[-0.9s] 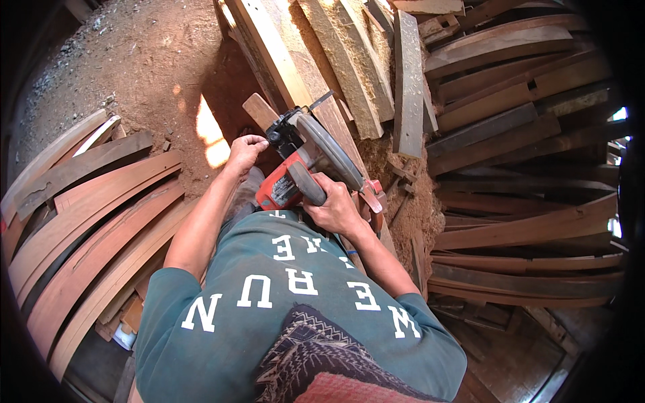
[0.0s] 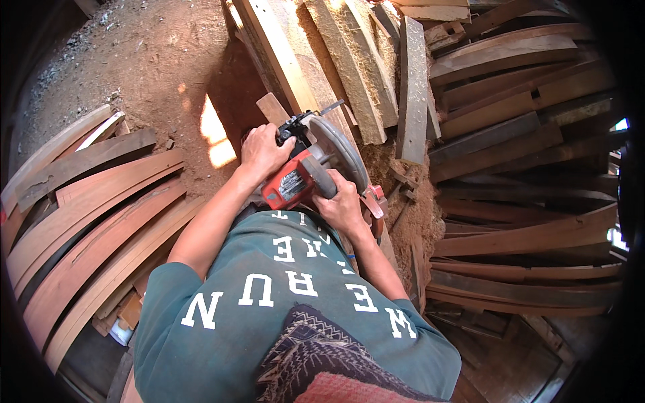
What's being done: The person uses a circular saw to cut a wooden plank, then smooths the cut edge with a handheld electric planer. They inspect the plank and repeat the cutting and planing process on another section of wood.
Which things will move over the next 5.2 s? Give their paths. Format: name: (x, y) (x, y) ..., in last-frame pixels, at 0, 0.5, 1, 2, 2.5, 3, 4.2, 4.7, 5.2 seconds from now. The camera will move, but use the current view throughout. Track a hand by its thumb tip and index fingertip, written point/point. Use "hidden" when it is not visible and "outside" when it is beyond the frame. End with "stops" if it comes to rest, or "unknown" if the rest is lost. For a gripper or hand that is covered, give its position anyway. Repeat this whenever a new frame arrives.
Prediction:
red circular saw with edge guide: (309, 162) (312, 156) (310, 156) (306, 152) (302, 143) (318, 169) (309, 161) stops
left hand: (289, 139)/(274, 136) (296, 129)/(284, 123) (290, 131)/(286, 124) (272, 133)/(267, 140) (271, 125)/(265, 135) (282, 153)/(279, 163) (275, 135)/(270, 142) (282, 147)/(279, 133) (271, 145)/(271, 146)
right hand: (316, 193)/(317, 176) (317, 180)/(320, 165) (313, 180)/(317, 167) (310, 178)/(314, 166) (307, 169)/(311, 157) (323, 195)/(327, 182) (312, 202)/(315, 180) stops

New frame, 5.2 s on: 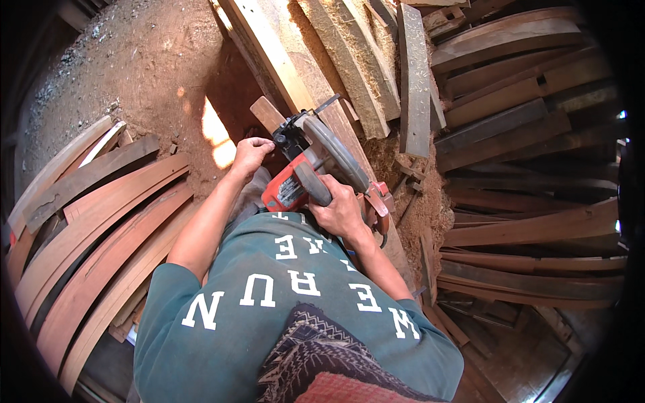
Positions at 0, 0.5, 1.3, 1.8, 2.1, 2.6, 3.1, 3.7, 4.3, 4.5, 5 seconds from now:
red circular saw with edge guide: (306, 159) (305, 158) (306, 159) (307, 159) (308, 157) (311, 153) (309, 151) (303, 136) (320, 156) (314, 152) (299, 138)
left hand: (273, 144)/(272, 145) (272, 143)/(272, 144) (282, 140)/(269, 141) (288, 136)/(270, 142) (288, 140)/(278, 133) (292, 129)/(282, 122) (280, 130)/(269, 125) (267, 119)/(263, 130) (283, 142)/(280, 153) (277, 135)/(274, 146) (265, 115)/(264, 127)
right hand: (311, 200)/(312, 180) (311, 202)/(309, 182) (311, 204)/(309, 181) (310, 201)/(311, 180) (312, 197)/(314, 178) (315, 181)/(318, 168) (312, 179)/(316, 166) (306, 163)/(310, 151) (328, 182)/(333, 173) (320, 180)/(324, 169) (307, 166)/(310, 155)

